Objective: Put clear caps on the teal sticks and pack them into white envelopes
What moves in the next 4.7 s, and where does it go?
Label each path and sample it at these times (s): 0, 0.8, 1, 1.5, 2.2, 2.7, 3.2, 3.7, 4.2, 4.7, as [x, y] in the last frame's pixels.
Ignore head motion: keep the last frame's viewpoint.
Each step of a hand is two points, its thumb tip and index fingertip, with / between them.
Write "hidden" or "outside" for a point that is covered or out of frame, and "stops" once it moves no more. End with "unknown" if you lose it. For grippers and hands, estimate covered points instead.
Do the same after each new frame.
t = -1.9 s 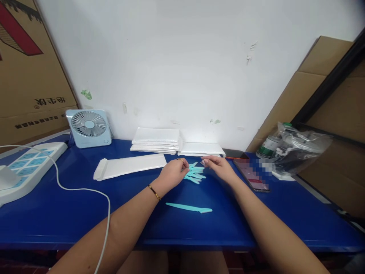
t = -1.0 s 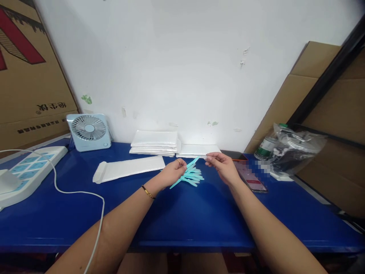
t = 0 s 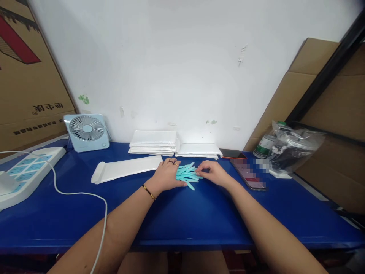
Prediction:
white padded envelope: [128, 167] [128, 167] [128, 167] [128, 167] [128, 167] [129, 168] [158, 204] [161, 210] [173, 197] [172, 201]
bunch of teal sticks: [187, 174] [192, 165] [186, 161] [191, 169] [185, 176] [191, 168] [199, 166] [204, 172] [208, 188] [212, 194]
left hand: [188, 184]/[182, 164] [194, 171]/[192, 169] [195, 163]/[192, 167] [192, 177]/[189, 175] [169, 150]/[176, 151] [167, 178]/[158, 156] [141, 212]/[148, 227] [182, 213]/[174, 176] [180, 206]/[187, 177] [192, 216]/[191, 179]
right hand: [198, 174]/[195, 171] [196, 169]/[190, 161] [177, 148]/[175, 148] [184, 175]/[181, 160] [185, 179]/[188, 180] [192, 176]/[194, 178] [199, 173]/[201, 175] [213, 177]/[210, 174] [212, 185]/[207, 182] [224, 171]/[216, 167]

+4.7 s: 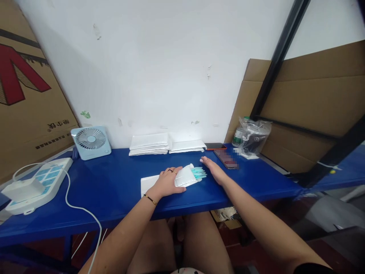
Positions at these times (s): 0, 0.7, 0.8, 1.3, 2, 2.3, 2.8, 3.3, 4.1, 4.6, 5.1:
white padded envelope: [170, 181] [166, 176] [168, 176] [171, 173] [173, 170] [174, 167] [171, 171] [166, 180] stops
bunch of teal sticks: [198, 174] [185, 192] [182, 195] [177, 194] [175, 189] [179, 176] [186, 182] [173, 195] hidden hidden hidden
left hand: [185, 190]/[183, 167] [165, 186]/[183, 181] [163, 183]/[180, 178] [177, 208]/[175, 188] [166, 189]/[168, 189] [167, 178]/[167, 180] [175, 180]/[177, 180] [162, 203]/[166, 202] [160, 204]/[164, 196] [167, 210]/[167, 197] [160, 196]/[160, 199]
right hand: [205, 157]/[201, 156] [194, 188]/[189, 181] [195, 193]/[188, 186] [183, 198]/[181, 186] [189, 183]/[187, 187] [193, 174]/[193, 176] [186, 196]/[182, 170] [187, 184]/[182, 179] [170, 195]/[168, 188] [175, 192]/[170, 186] [179, 189]/[180, 193]

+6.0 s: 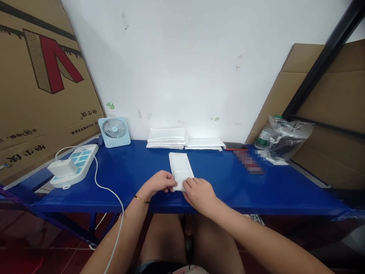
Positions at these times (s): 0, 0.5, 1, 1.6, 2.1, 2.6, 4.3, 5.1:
white padded envelope: [181, 170] [219, 134] [203, 139] stops
white padded envelope: [167, 134] [167, 134] [167, 134] [169, 147] [170, 148] [185, 130] [192, 128] [154, 158]
left hand: [178, 185]/[173, 187] [172, 145]/[174, 151] [170, 146]/[173, 148] [158, 139]/[163, 141] [158, 137]/[160, 137] [197, 128]/[191, 122] [200, 134]/[195, 123] [168, 164]/[165, 146]
right hand: [186, 189]/[186, 188] [235, 138]/[237, 138] [210, 132]/[212, 130] [184, 151]/[182, 149] [188, 156]/[184, 154] [202, 148]/[197, 148] [203, 146]/[202, 151] [202, 156]/[201, 157]

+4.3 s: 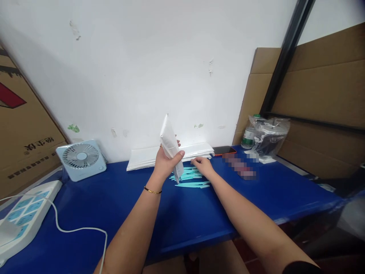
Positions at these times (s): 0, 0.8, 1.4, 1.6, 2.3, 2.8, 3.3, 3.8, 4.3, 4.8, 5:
white padded envelope: [172, 148] [134, 187] [131, 188] stops
bunch of teal sticks: [190, 177] [190, 177] [191, 182] [192, 187] [188, 187] stops
left hand: [183, 151]/[176, 138] [154, 190]/[148, 166] [189, 189]/[189, 179] [187, 191]/[186, 183] [179, 172]/[178, 172] [182, 181]/[180, 181] [182, 182]/[180, 182] [183, 181]/[180, 179] [183, 179]/[179, 183] [184, 181]/[180, 181] [181, 182]/[179, 184]
right hand: [192, 159]/[191, 164] [191, 172]/[191, 173] [194, 192]/[188, 179] [194, 186]/[190, 179] [199, 170]/[199, 170] [198, 177]/[197, 175] [194, 178]/[194, 177] [198, 176]/[198, 175] [196, 179]/[198, 178] [200, 180]/[200, 177] [200, 180]/[201, 177]

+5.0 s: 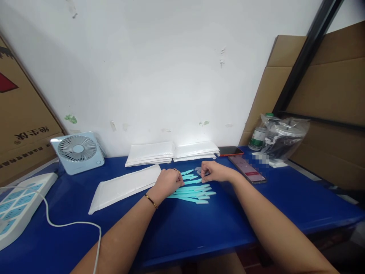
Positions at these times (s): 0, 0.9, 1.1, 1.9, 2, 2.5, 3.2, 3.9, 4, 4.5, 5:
teal stick: hidden hidden hidden hidden hidden hidden [189, 198] [189, 198] [189, 198] [189, 198] [191, 189]
left hand: [183, 183]/[180, 185] [181, 176]/[178, 179] [181, 178]/[179, 181] [183, 183]/[179, 186] [180, 180]/[178, 181] [182, 183]/[180, 186] [183, 184]/[179, 185] [180, 181]/[178, 179] [181, 184]/[180, 179] [182, 182]/[180, 182] [188, 191]/[184, 191]
right hand: [203, 182]/[204, 179] [205, 176]/[205, 175] [202, 176]/[202, 174] [200, 183]/[202, 181] [202, 177]/[203, 175] [206, 185]/[207, 181] [203, 182]/[204, 180] [206, 177]/[206, 176] [205, 174]/[206, 173] [203, 183]/[205, 181] [203, 188]/[200, 184]

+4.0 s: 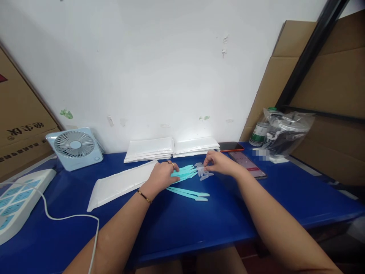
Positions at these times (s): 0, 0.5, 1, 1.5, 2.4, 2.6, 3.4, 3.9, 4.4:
bunch of teal sticks: [185, 174] [185, 174] [185, 174] [185, 174] [185, 174] [185, 174] [192, 183] [183, 185] [183, 185]
teal stick: [189, 196] [189, 196] [191, 186] [183, 161] [185, 164] [184, 168] hidden hidden hidden
teal stick: hidden hidden hidden hidden hidden hidden hidden [189, 175] [184, 168]
left hand: [181, 179]/[179, 175] [182, 178]/[179, 178] [187, 186]/[184, 187] [179, 164]/[179, 168] [178, 166]/[181, 173] [181, 167]/[182, 171] [186, 191]/[190, 183] [184, 178]/[183, 182] [180, 169]/[180, 173]
right hand: [205, 170]/[206, 169] [202, 179]/[204, 177] [203, 184]/[199, 180] [203, 158]/[201, 157] [197, 160]/[196, 160] [194, 164]/[193, 164] [194, 168]/[192, 167] [200, 167]/[200, 167] [201, 160]/[199, 159]

